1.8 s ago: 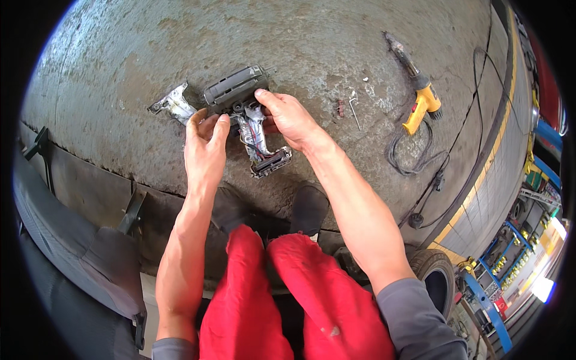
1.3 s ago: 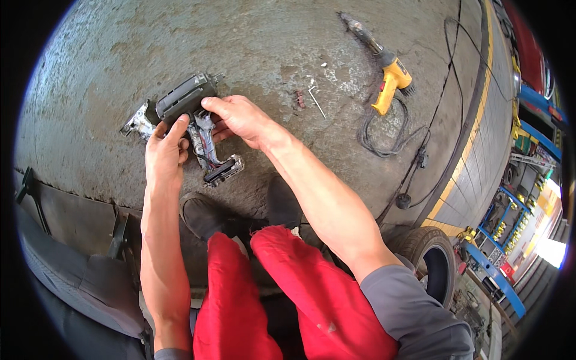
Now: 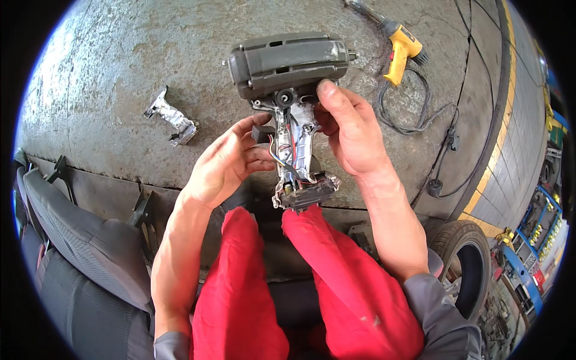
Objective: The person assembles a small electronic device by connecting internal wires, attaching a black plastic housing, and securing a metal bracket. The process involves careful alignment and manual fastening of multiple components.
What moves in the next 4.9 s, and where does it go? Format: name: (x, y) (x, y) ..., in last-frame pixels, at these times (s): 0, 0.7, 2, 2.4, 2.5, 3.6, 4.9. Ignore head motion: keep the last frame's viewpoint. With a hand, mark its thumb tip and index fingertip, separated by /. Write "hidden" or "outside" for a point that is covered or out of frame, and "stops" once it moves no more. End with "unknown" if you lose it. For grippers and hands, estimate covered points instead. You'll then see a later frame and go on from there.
dark gray impact wrench with open handle: (290, 97) (298, 95) (282, 107) (276, 110) (273, 111) (280, 108) (241, 123)
left hand: (228, 130)/(262, 116) (239, 159)/(227, 114) (271, 140)/(268, 123) (274, 142)/(264, 130) (267, 139)/(252, 132) (271, 155)/(257, 136) (192, 99)/(225, 98)
right hand: (327, 84)/(300, 101) (328, 85)/(304, 102) (308, 95)/(291, 118) (301, 101)/(286, 122) (300, 100)/(284, 120) (307, 95)/(286, 105) (269, 159)/(288, 108)

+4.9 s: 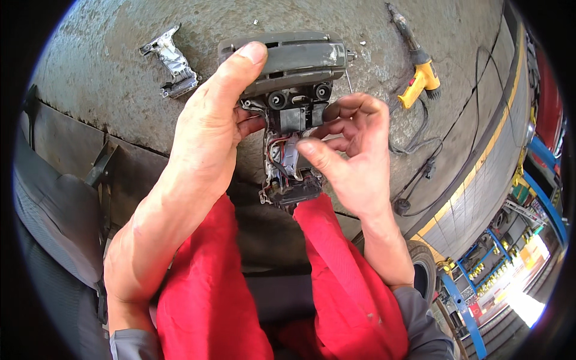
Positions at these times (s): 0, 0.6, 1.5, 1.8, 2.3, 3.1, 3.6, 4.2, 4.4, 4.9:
dark gray impact wrench with open handle: (288, 95) (292, 94) (295, 99) (297, 96) (287, 105) (291, 105) (273, 107) (251, 108) (257, 109) (247, 104)
small red switch lever: hidden hidden hidden hidden hidden hidden (355, 69) (345, 69) (337, 63) (367, 79)
left hand: (250, 43)/(269, 59) (260, 41)/(277, 59) (269, 54)/(277, 65) (269, 50)/(276, 61) (244, 60)/(268, 65) (289, 135)/(266, 58) (272, 137)/(238, 60) (253, 131)/(236, 80) (260, 133)/(240, 76) (251, 127)/(233, 70)
right hand: (299, 145)/(332, 98) (299, 146)/(304, 111) (296, 126)/(307, 114) (298, 117)/(320, 94) (288, 126)/(291, 107) (296, 126)/(300, 106) (287, 131)/(291, 104) (334, 77)/(340, 72) (327, 68)/(337, 59) (358, 85)/(346, 73)

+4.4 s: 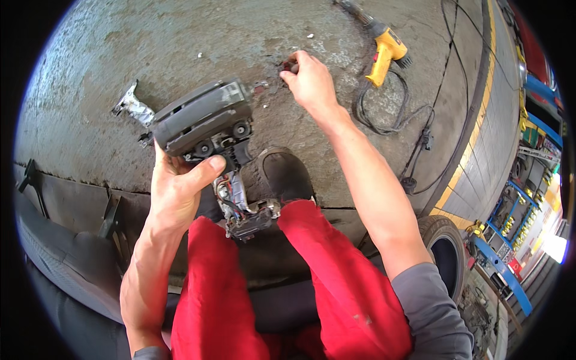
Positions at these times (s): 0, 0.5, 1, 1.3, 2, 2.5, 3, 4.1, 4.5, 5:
dark gray impact wrench with open handle: (212, 140) (199, 141) (199, 137) (202, 136) (197, 137) (176, 135) (178, 133) (221, 138) stops
small red switch lever: (287, 67) (288, 82) (260, 115) (242, 121) (250, 131) (272, 140) (297, 134) (258, 116) (232, 138) (224, 144)
left hand: (220, 162)/(192, 115) (204, 162)/(182, 114) (203, 156)/(191, 107) (205, 155)/(196, 107) (194, 158)/(199, 105) (167, 165)/(185, 130) (171, 162)/(187, 127) (227, 162)/(186, 99) (228, 160)/(184, 98) (227, 162)/(178, 97)
right hand: (285, 73)/(293, 60) (297, 86)/(286, 78) (290, 129)/(272, 108) (283, 150)/(271, 128) (274, 147)/(274, 128) (263, 158)/(262, 141) (263, 156)/(260, 133) (290, 131)/(281, 111) (284, 143)/(270, 124) (269, 151)/(261, 130)

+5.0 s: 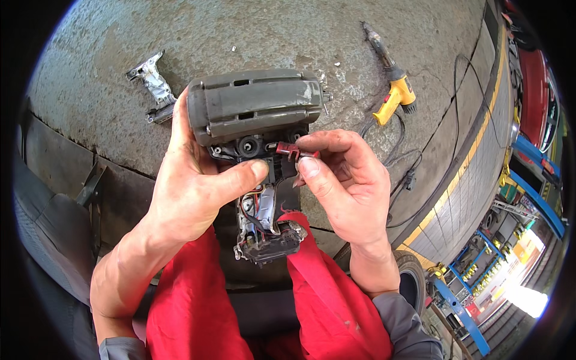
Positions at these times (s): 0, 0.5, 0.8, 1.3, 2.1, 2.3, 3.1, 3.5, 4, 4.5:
dark gray impact wrench with open handle: (258, 141) (260, 143) (261, 144) (260, 145) (247, 134) (247, 132) (255, 160) (236, 174) (237, 174) (243, 172)
small red switch lever: (293, 151) (293, 150) (282, 151) (279, 155) (249, 146) (250, 145) (261, 170) (239, 179) (241, 177) (243, 176)
left hand: (262, 165)/(218, 85) (264, 167)/(217, 85) (261, 162)/(234, 90) (262, 165)/(228, 90) (245, 163)/(236, 101) (245, 162)/(237, 99) (248, 181)/(237, 133) (230, 187)/(206, 148) (230, 190)/(239, 174) (238, 181)/(245, 170)
right hand: (300, 164)/(296, 144) (302, 163)/(306, 147) (299, 164)/(296, 151) (292, 166)/(285, 144) (277, 180)/(290, 162) (268, 182)/(282, 164) (261, 178)/(269, 189) (246, 188)/(249, 191) (245, 189)/(250, 188) (247, 189)/(259, 186)

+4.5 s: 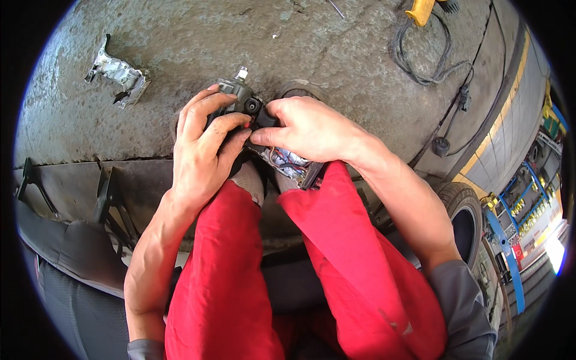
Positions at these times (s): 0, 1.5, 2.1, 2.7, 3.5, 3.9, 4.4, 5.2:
dark gray impact wrench with open handle: (245, 119) (272, 107) (276, 109) (275, 109) (275, 106) (278, 107) (282, 84) (239, 64)
small red switch lever: (247, 124) (277, 113) hidden hidden (282, 108) (285, 108) (301, 88) (269, 63)
left hand: (240, 132)/(242, 117) (271, 122)/(271, 107) (268, 122)/(276, 108) (264, 123)/(273, 109) (272, 121)/(269, 92) (266, 123)/(241, 61) (238, 83)/(218, 19) (214, 94)/(220, 34)
right hand: (255, 140)/(275, 129) (292, 121)/(305, 95) (296, 125)/(308, 102) (294, 126)/(308, 109) (296, 120)/(305, 96) (297, 121)/(298, 103) (294, 103)/(299, 69) (257, 85)/(270, 45)

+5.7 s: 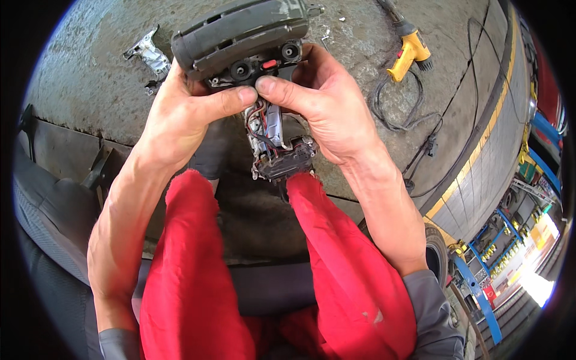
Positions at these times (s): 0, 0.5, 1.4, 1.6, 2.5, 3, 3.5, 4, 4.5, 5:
dark gray impact wrench with open handle: (256, 65) (221, 76) (128, 149) (111, 150) (107, 148) (97, 143) (99, 139) (118, 99) (140, 76) (136, 78)
silver-white handle housing half: (154, 58) (154, 58) (154, 58) (154, 58) (154, 58) (156, 57) (193, 57) (284, 63) (326, 78) (328, 79)
small red switch lever: (269, 64) (236, 77) (136, 155) (116, 156) (106, 148) (100, 144) (102, 137) (124, 96) (150, 70) (148, 69)
left hand: (250, 94)/(245, 44) (221, 102)/(218, 58) (135, 176)/(130, 131) (117, 174)/(114, 131) (114, 172)/(113, 132) (100, 163)/(98, 123) (103, 158)/(99, 117) (120, 120)/(116, 80) (144, 100)/(137, 56) (140, 103)/(132, 55)
right hand: (260, 84)/(272, 59) (227, 88)/(241, 65) (198, 117)/(203, 105) (155, 137)/(165, 123) (114, 145)/(130, 125) (147, 65)/(170, 37) (177, 51)/(180, 55) (326, 39)/(254, 43) (369, 74)/(296, 57) (388, 82)/(293, 53)

